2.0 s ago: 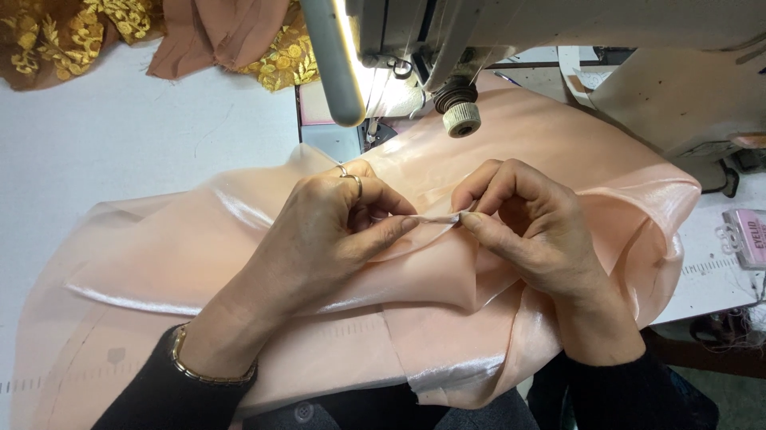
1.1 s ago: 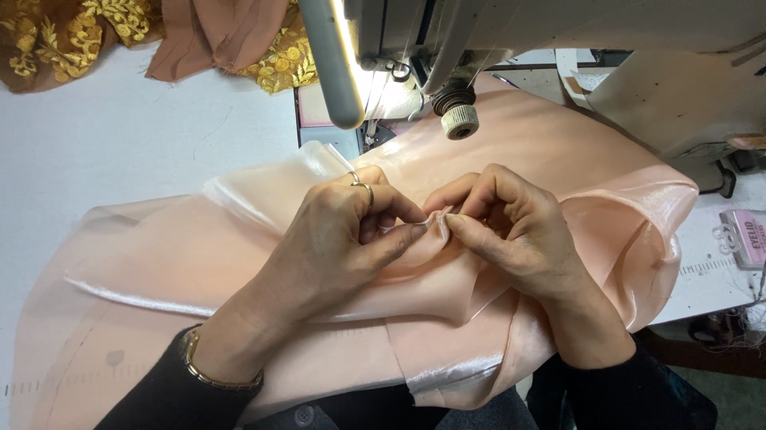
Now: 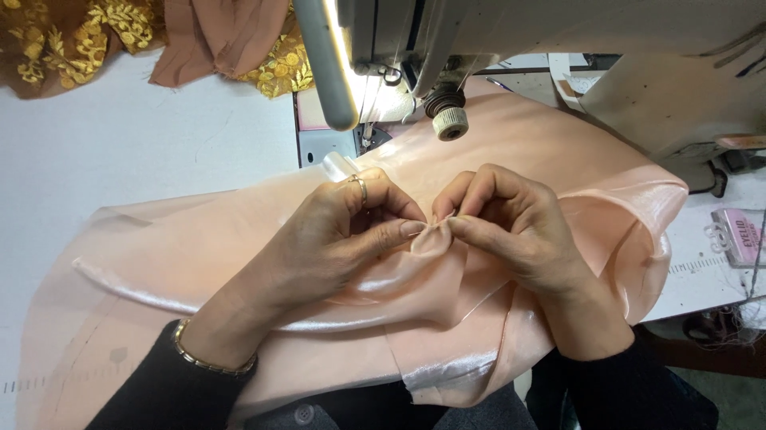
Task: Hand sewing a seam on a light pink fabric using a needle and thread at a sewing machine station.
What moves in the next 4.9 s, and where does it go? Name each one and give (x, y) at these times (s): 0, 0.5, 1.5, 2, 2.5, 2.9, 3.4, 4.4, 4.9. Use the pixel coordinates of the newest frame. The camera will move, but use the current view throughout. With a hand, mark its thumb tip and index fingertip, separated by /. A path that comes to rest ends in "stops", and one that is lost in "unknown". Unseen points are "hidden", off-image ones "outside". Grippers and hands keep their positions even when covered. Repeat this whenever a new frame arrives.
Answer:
light pink sheer fabric: (397, 279) (395, 280) (398, 284) (397, 282) (393, 293) (390, 294) (391, 289) stops
hand sewing needle with thread: (425, 219) (409, 227) (414, 211) (417, 224) (421, 238) (419, 239) (464, 257) (525, 296) (530, 296)
left hand: (417, 228)/(423, 230) (417, 228)/(423, 233) (402, 216)/(407, 220) (414, 223)/(414, 237) (410, 238)/(413, 250) (410, 242)/(408, 255) (406, 236)/(401, 246) (394, 231)/(384, 239) (397, 231)/(393, 238)
right hand: (454, 221)/(469, 226) (438, 219)/(441, 220) (511, 215)/(499, 184) (504, 183)/(493, 166) (430, 246)/(425, 229) (426, 246)/(423, 241) (479, 267)/(483, 257) (550, 293)/(557, 290) (549, 291)/(556, 289)

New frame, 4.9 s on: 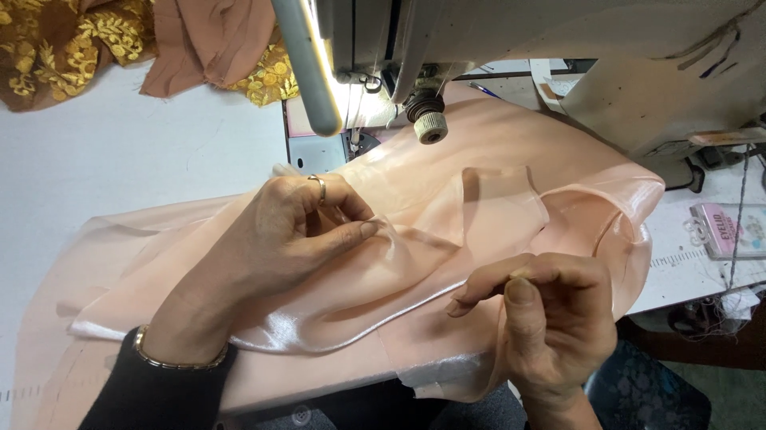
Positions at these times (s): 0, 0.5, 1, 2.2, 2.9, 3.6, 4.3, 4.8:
light pink sheer fabric: (379, 284) (369, 286) (364, 270) (373, 260) stops
hand sewing needle with thread: (503, 284) (398, 249) (416, 210) (416, 212) (417, 202) (419, 200) (415, 206) (415, 206)
left hand: (380, 228)/(376, 235) (385, 232)/(385, 233) (352, 180)/(353, 195) (360, 208)/(353, 203) (352, 198)/(345, 195) (361, 196)/(362, 192) stops
right hand: (519, 279)/(526, 277) (419, 249)/(414, 255) (415, 206)/(421, 206) (417, 210)/(420, 210) (420, 201)/(425, 203) stops

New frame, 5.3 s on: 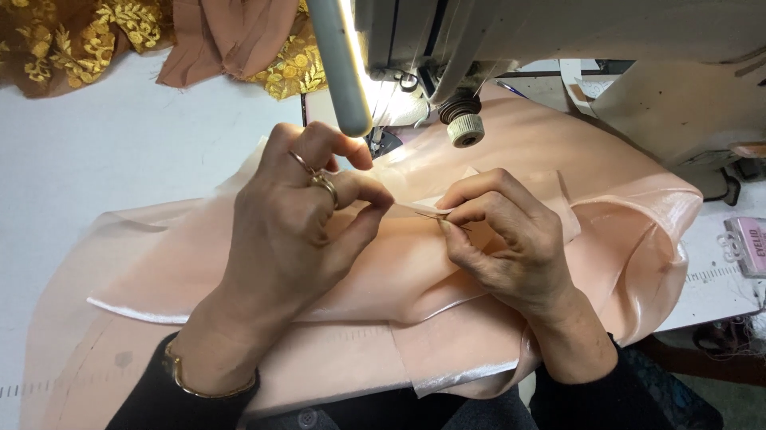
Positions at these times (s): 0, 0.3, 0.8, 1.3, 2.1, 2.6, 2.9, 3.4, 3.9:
left hand: (380, 195)/(385, 204) (371, 183)/(377, 195) (377, 206)/(384, 203) (365, 220)/(377, 219) (402, 219)/(412, 209) (406, 222)/(408, 221) (403, 220)/(409, 218) (401, 223)/(399, 225) (412, 228)/(410, 226)

